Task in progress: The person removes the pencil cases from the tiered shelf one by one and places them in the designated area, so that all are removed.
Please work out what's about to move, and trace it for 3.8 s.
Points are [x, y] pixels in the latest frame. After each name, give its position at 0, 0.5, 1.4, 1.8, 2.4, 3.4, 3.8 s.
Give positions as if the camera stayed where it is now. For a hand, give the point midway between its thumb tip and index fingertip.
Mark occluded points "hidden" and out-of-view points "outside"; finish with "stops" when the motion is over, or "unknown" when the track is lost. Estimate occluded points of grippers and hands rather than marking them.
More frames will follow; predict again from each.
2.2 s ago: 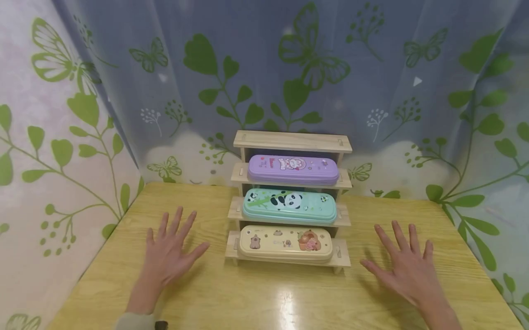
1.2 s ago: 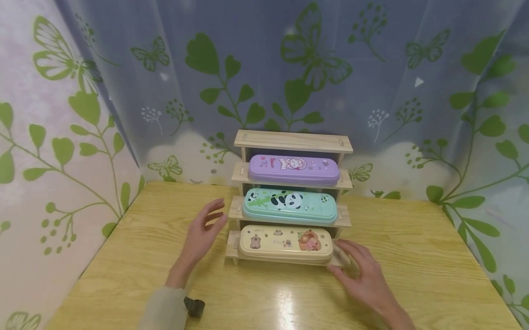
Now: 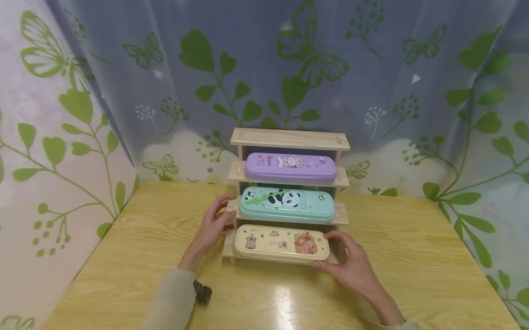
cream capybara pencil case: [282, 242] [282, 243] [301, 257] [322, 258] [358, 255] [399, 238] [405, 233]
right hand: [316, 245] [311, 245] [330, 254] [350, 254] [386, 254] [424, 250] [426, 251]

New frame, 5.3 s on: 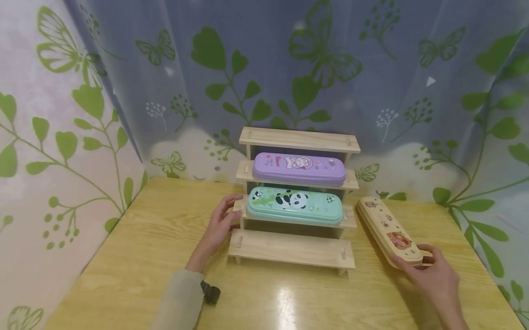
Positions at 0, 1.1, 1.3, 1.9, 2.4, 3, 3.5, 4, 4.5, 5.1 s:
mint green panda pencil case: [295, 204] [295, 204] [295, 204] [295, 204] [295, 204] [295, 204] [295, 204] [295, 206] [295, 210] [305, 218]
right hand: [399, 247] [383, 252] [389, 249] [380, 232] [361, 222] [340, 211] [330, 206] [326, 208] [325, 216] [335, 222]

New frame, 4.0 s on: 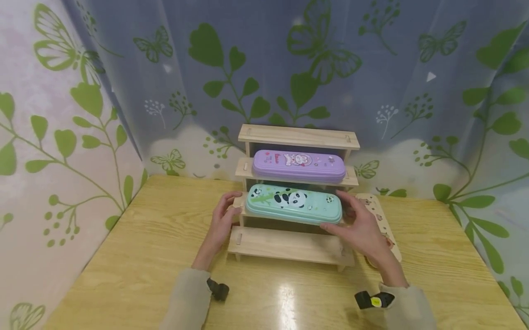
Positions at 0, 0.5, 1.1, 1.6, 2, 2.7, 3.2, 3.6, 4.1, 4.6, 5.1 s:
mint green panda pencil case: [294, 204] [295, 207] [304, 215] [317, 217] [331, 218] [368, 222] [395, 228] [415, 229] [437, 228] [438, 225] [431, 226]
right hand: [326, 205] [325, 213] [334, 219] [349, 223] [365, 225] [400, 232] [427, 239] [446, 244] [464, 244] [459, 242] [446, 236]

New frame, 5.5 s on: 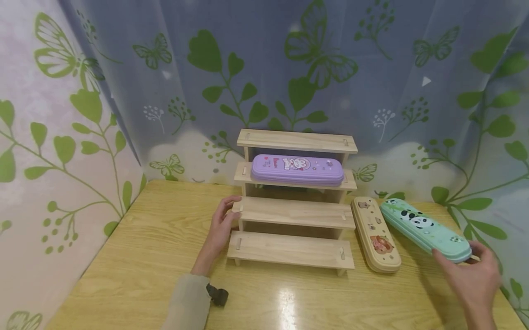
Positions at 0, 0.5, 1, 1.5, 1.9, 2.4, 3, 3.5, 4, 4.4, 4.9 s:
mint green panda pencil case: [425, 229] [420, 230] [415, 231] stops
right hand: [445, 242] [436, 246] [424, 254] [427, 243] [402, 225] [372, 208] [354, 190] [341, 178] [330, 173] [326, 172] [324, 179]

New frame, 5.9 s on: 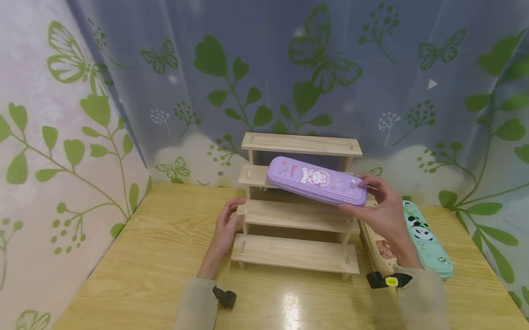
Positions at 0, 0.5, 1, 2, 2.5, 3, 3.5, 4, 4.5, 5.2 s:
purple bunny pencil case: [317, 182] [338, 181] [362, 181] [419, 195] [436, 201] [450, 209] [466, 220] [472, 228] [470, 236] [462, 239]
right hand: [347, 194] [369, 199] [392, 204] [439, 225] [455, 232] [465, 239] [475, 245] [480, 248] [478, 248] [466, 259]

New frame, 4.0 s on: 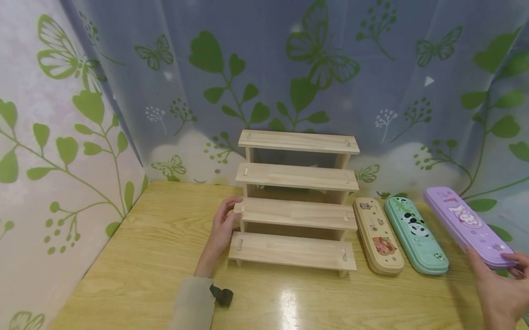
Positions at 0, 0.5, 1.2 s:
purple bunny pencil case: [467, 225] [465, 233] [457, 236]
right hand: [475, 244] [473, 244] [461, 255]

